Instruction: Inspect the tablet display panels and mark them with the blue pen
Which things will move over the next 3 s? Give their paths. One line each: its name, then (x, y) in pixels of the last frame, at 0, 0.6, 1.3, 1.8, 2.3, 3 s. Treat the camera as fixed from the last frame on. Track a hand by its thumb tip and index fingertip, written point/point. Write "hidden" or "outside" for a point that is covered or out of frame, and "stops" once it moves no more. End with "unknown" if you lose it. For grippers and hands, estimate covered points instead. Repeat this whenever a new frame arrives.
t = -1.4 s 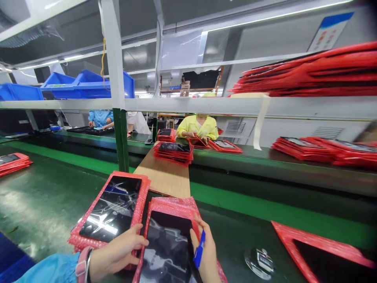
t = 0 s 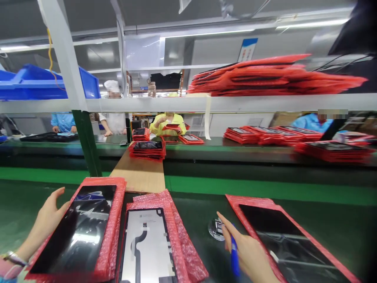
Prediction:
blue pen: (234, 253) (187, 271) (189, 255) (198, 257) (228, 238) (224, 210)
tablet display panel: (147, 248) (147, 248) (137, 245) (148, 249) (163, 213) (160, 193)
left hand: (73, 198)/(69, 191) (120, 268)/(124, 244) (125, 250)/(127, 232) (144, 242)/(144, 225) (140, 211)/(137, 189) (146, 195)/(146, 174)
right hand: (223, 230)/(215, 216) (159, 267)/(174, 279) (166, 247)/(176, 264) (175, 241)/(175, 247) (196, 224)/(185, 209) (185, 194)/(189, 203)

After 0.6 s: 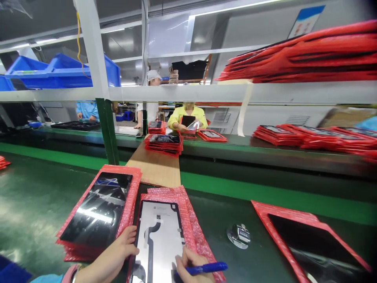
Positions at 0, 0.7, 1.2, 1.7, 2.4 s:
blue pen: (201, 269) (206, 255) (218, 260) (263, 250) (261, 218)
tablet display panel: (158, 244) (160, 239) (164, 241) (177, 214) (184, 199)
left hand: (135, 251)/(138, 229) (140, 236)/(143, 220) (159, 232)/(159, 216) (160, 203)/(155, 181) (166, 188)/(166, 166)
right hand: (171, 259)/(187, 273) (181, 242)/(190, 260) (193, 238)/(191, 244) (222, 227)/(208, 209) (211, 193)/(213, 203)

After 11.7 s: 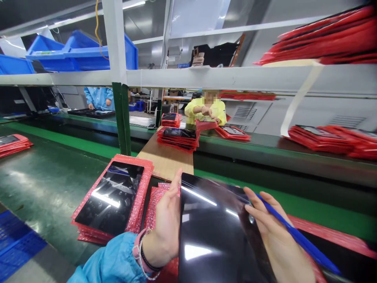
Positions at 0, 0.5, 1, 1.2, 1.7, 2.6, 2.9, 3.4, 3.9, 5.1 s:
blue pen: (297, 236) (228, 223) (213, 226) (214, 225) (276, 264) (245, 279) (214, 268) (228, 262) (237, 259) (233, 256)
tablet display panel: (221, 236) (184, 237) (174, 236) (176, 235) (155, 221) (113, 194) stops
red bubble wrap sleeve: (165, 224) (180, 232) (173, 231) (175, 230) (159, 221) (116, 194) stops
left hand: (176, 190)/(176, 175) (155, 234)/(150, 212) (154, 231)/(152, 214) (161, 223)/(153, 220) (150, 195)/(148, 179) (125, 184)/(122, 173) (147, 257)/(150, 227) (149, 237)/(149, 219) (154, 227)/(152, 222) (159, 210)/(157, 211)
right hand: (249, 204)/(256, 191) (205, 208)/(207, 203) (199, 213)/(201, 209) (200, 211)/(201, 208) (249, 225)/(237, 216) (216, 247)/(208, 254) (184, 248)/(199, 266) (197, 238)/(205, 262) (219, 233)/(219, 257) (217, 233)/(216, 250)

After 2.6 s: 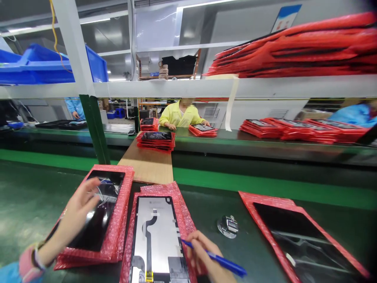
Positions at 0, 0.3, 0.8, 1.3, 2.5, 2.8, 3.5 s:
blue pen: (215, 258) (193, 256) (203, 247) (208, 242) (205, 240) (204, 241) (248, 225)
tablet display panel: (158, 241) (158, 241) (158, 241) (158, 241) (160, 241) (159, 240) (174, 223)
left hand: (102, 196)/(100, 185) (132, 265)/(135, 235) (132, 244)/(133, 226) (137, 233)/(135, 229) (141, 215)/(140, 217) (147, 211)/(147, 214) (163, 202)/(161, 185)
right hand: (191, 236)/(187, 245) (167, 246)/(181, 259) (176, 233)/(186, 253) (193, 223)/(196, 245) (191, 223)/(193, 239) (191, 224)/(192, 240) (198, 205)/(206, 214)

